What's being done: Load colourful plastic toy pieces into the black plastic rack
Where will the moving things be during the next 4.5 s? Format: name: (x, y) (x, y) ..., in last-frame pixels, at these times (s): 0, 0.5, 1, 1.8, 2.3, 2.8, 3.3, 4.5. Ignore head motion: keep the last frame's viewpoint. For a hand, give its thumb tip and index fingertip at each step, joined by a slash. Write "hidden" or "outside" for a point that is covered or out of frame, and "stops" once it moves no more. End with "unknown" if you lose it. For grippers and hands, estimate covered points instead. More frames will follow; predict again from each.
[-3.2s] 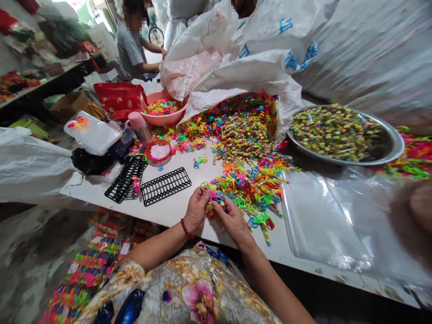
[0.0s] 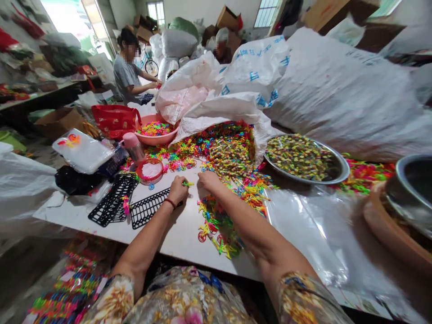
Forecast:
black plastic rack: (153, 208) (153, 208) (153, 208) (153, 208) (153, 208) (156, 204) (172, 209) (169, 205)
green toy bicycle with blue and yellow wheels: (187, 184) (172, 200) (178, 220) (180, 223) (181, 226) (188, 230) (188, 195) (148, 211)
small clear candy tube: (198, 182) (192, 186) (189, 215) (190, 222) (184, 231) hidden hidden hidden
pink toy bicycle: (126, 207) (126, 207) (126, 207) (126, 207) (126, 207) (126, 207) (144, 217) hidden
left hand: (190, 188)/(188, 185) (180, 197)/(174, 194) (182, 206)/(181, 207) (185, 209)/(183, 214) (184, 213)/(183, 218) (157, 219)/(157, 208) (177, 227)/(174, 213) (147, 213)/(149, 198)
right hand: (198, 180)/(199, 179) (191, 186)/(188, 183) (191, 217)/(190, 213) (190, 225)/(190, 223) (188, 232)/(184, 231) (195, 239)/(190, 229) (191, 199)/(192, 197) (157, 214)/(152, 214)

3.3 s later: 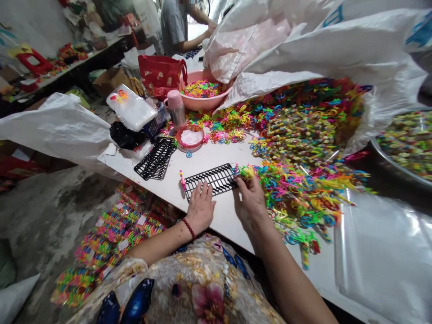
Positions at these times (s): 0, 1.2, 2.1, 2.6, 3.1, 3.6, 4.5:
black plastic rack: (210, 183) (208, 176) (222, 184) (214, 183) (216, 180) (213, 182) (218, 182)
green toy bicycle with blue and yellow wheels: (243, 173) (193, 182) hidden hidden hidden hidden hidden
pink toy bicycle with blue wheels: hidden hidden hidden (228, 180) (203, 184) hidden hidden
left hand: (213, 201)/(212, 186) (186, 180)/(190, 166) (203, 186)/(205, 178) (198, 185)/(200, 168) (198, 186)/(203, 170) (201, 187)/(208, 178) (198, 183)/(205, 168)
right hand: (236, 178)/(237, 176) (193, 183)/(188, 182) (307, 192)/(304, 197) (218, 182)/(217, 183) (201, 186)/(194, 181) (234, 184)/(238, 183) (205, 183)/(200, 181)

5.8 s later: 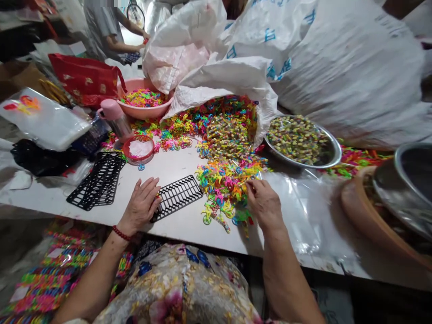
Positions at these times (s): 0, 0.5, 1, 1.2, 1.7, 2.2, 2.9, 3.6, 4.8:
lime green toy bicycle: (209, 214) (209, 214) (172, 185) (169, 183) (163, 189) (163, 191) (166, 192) (162, 193) hidden
left hand: (159, 198)/(163, 188) (159, 199)/(164, 190) (158, 196)/(161, 189) (158, 196)/(161, 185) (159, 197)/(164, 181) (160, 196)/(165, 179) (164, 195)/(168, 181) (159, 196)/(164, 180) (177, 209)/(183, 197)
right hand: (245, 186)/(243, 186) (217, 217)/(213, 218) (168, 195)/(168, 193) (161, 190)/(163, 191) (162, 192)/(158, 192) (167, 194)/(159, 191) (162, 191)/(160, 193) (227, 224)/(228, 224) (245, 232)/(248, 236)

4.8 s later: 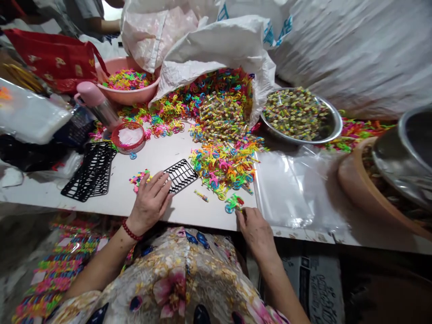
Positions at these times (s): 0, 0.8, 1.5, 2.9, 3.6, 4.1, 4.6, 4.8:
black plastic rack: (171, 180) (167, 182) (163, 184) (156, 190) (161, 188) (164, 186) (165, 189) (170, 186)
green toy bicycle with blue and red wheels: (234, 203) (160, 172) (153, 178) (145, 181) hidden hidden hidden hidden
green toy bicycle with blue wheels: hidden hidden hidden (167, 166) (161, 178) (161, 179) (156, 181) (162, 179)
left hand: (169, 194)/(174, 182) (151, 183)/(152, 166) (155, 184)/(157, 170) (151, 185)/(151, 167) (151, 185)/(154, 169) (155, 187)/(157, 169) (156, 187)/(160, 172) (159, 188)/(167, 176)
right hand: (239, 210)/(241, 214) (157, 176)/(158, 178) (169, 168)/(172, 165) (158, 176)/(161, 177) (161, 182)/(156, 184) (160, 182)/(156, 183) (165, 185)/(160, 180) (209, 182)/(204, 178)

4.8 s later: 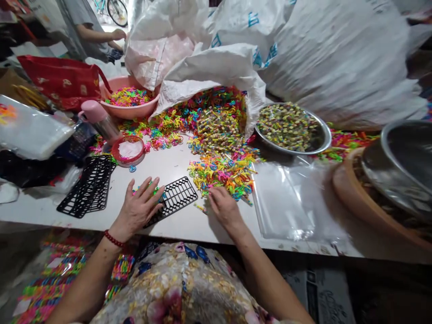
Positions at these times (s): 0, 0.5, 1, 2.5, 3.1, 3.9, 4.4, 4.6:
black plastic rack: (169, 200) (172, 197) (173, 196) (165, 199) (169, 198) (170, 200) (175, 194) (175, 190)
yellow and red toy bicycle: hidden hidden hidden (169, 183) (166, 192) hidden hidden hidden
yellow toy bicycle: hidden hidden hidden hidden hidden (227, 169) (176, 182) (176, 184)
left hand: (158, 202)/(166, 189) (164, 197)/(168, 189) (164, 196)/(167, 188) (157, 196)/(164, 181) (165, 199)/(169, 182) (166, 199)/(169, 185) (166, 201)/(169, 178) (165, 200)/(168, 176)
right hand: (208, 195)/(203, 190) (240, 179)/(238, 176) (236, 177)/(242, 181) (166, 187)/(164, 186) (194, 185)/(190, 181) (219, 168)/(222, 168) (169, 187)/(167, 185) (172, 190)/(168, 186)

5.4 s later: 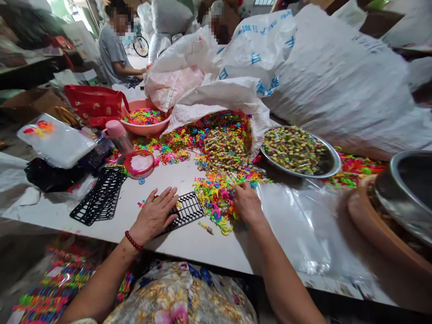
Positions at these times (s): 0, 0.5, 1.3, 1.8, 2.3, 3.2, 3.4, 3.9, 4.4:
pink and yellow toy bicycle: hidden (214, 198) (181, 200) hidden hidden hidden hidden hidden hidden
yellow toy bicycle with dark wheels: hidden hidden hidden hidden (213, 193) (183, 201) hidden hidden hidden
left hand: (176, 213)/(180, 197) (175, 213)/(179, 198) (175, 216)/(179, 194) (182, 207)/(183, 196) (182, 205)/(181, 199) (184, 210)/(184, 192) (184, 211)/(185, 193) (187, 211)/(189, 197) (186, 205)/(186, 199)
right hand: (236, 194)/(229, 190) (218, 193)/(213, 192) (184, 204)/(176, 201) (200, 205)/(194, 202) (212, 195)/(209, 192) (184, 204)/(180, 201) (215, 197)/(209, 194) (219, 199)/(217, 203) (208, 193)/(206, 194)

